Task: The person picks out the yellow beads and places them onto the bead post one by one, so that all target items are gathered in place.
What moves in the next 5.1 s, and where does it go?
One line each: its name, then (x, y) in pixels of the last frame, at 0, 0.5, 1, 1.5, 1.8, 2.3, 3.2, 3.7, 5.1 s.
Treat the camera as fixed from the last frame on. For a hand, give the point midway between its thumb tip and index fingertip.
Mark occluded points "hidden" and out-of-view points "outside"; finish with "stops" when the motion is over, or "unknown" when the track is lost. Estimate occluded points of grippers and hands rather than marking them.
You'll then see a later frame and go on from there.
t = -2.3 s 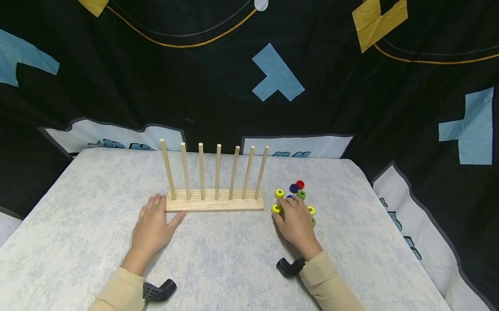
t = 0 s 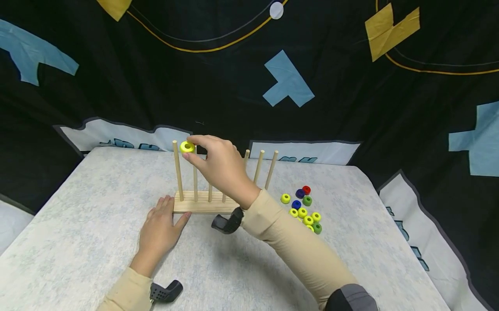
yellow bead: (187, 147) (176, 138) (175, 141) (182, 198) stops
right hand: (181, 149) (170, 139) (168, 141) (180, 139) (203, 147) (256, 157) (306, 196) (312, 211) (308, 212)

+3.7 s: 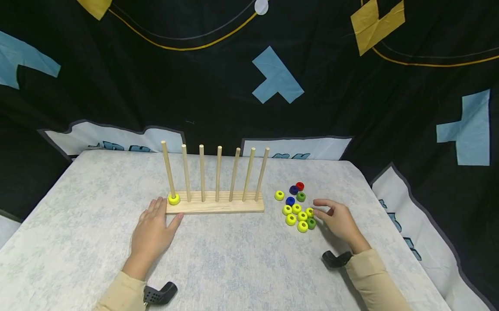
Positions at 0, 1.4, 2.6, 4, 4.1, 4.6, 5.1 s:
yellow bead: (310, 213) (311, 211) (292, 200) (239, 181) (235, 178) (219, 157) (208, 144)
right hand: (306, 207) (302, 209) (284, 199) (231, 183) (228, 179) (211, 159) (199, 145)

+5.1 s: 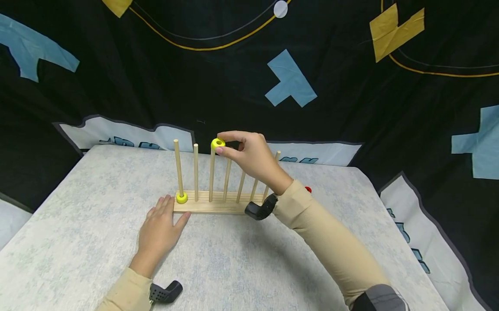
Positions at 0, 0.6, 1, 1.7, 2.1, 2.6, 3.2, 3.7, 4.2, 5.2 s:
yellow bead: (218, 144) (193, 135) (176, 137) (181, 194) stops
right hand: (211, 146) (185, 136) (170, 138) (183, 140) (197, 148) (215, 163) (248, 182) (274, 191) (284, 193) (279, 198)

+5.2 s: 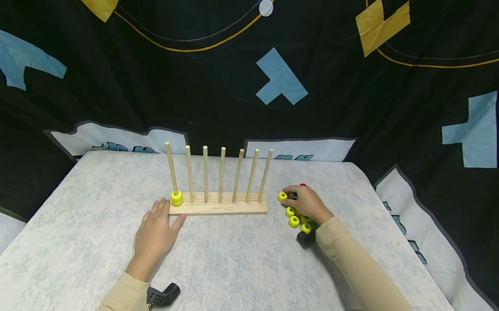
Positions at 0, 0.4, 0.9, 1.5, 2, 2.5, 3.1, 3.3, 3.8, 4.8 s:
yellow bead: (282, 197) (283, 196) (279, 197) (256, 198) (242, 191) (232, 176) (220, 153) (215, 145) (194, 135) (169, 139)
right hand: (275, 196) (276, 195) (271, 196) (249, 198) (235, 192) (224, 179) (213, 156) (208, 146) (188, 137) (163, 141)

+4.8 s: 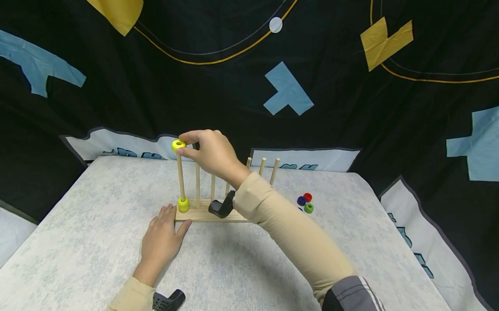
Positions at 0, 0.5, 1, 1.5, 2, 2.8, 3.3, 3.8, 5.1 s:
yellow bead: (179, 145) (178, 157) (183, 197) stops
yellow bead: hidden hidden hidden hidden hidden (305, 219) (305, 219) (305, 219) (289, 209)
right hand: (174, 147) (172, 148) (183, 149) (206, 164) (226, 187) (283, 197) (299, 212) (297, 217) (280, 206)

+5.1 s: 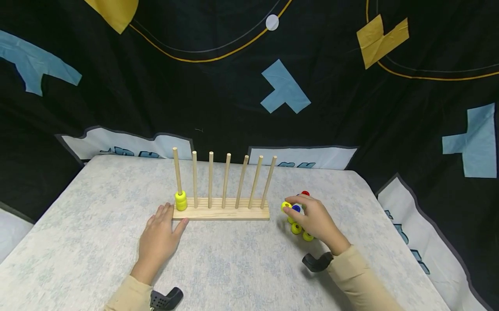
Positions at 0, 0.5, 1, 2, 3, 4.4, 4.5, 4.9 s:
yellow bead: (286, 206) (259, 201) (239, 193) (218, 148) (179, 144) (179, 190) stops
right hand: (277, 204) (250, 202) (232, 194) (212, 146) (173, 143) (200, 152) (206, 156) (226, 174)

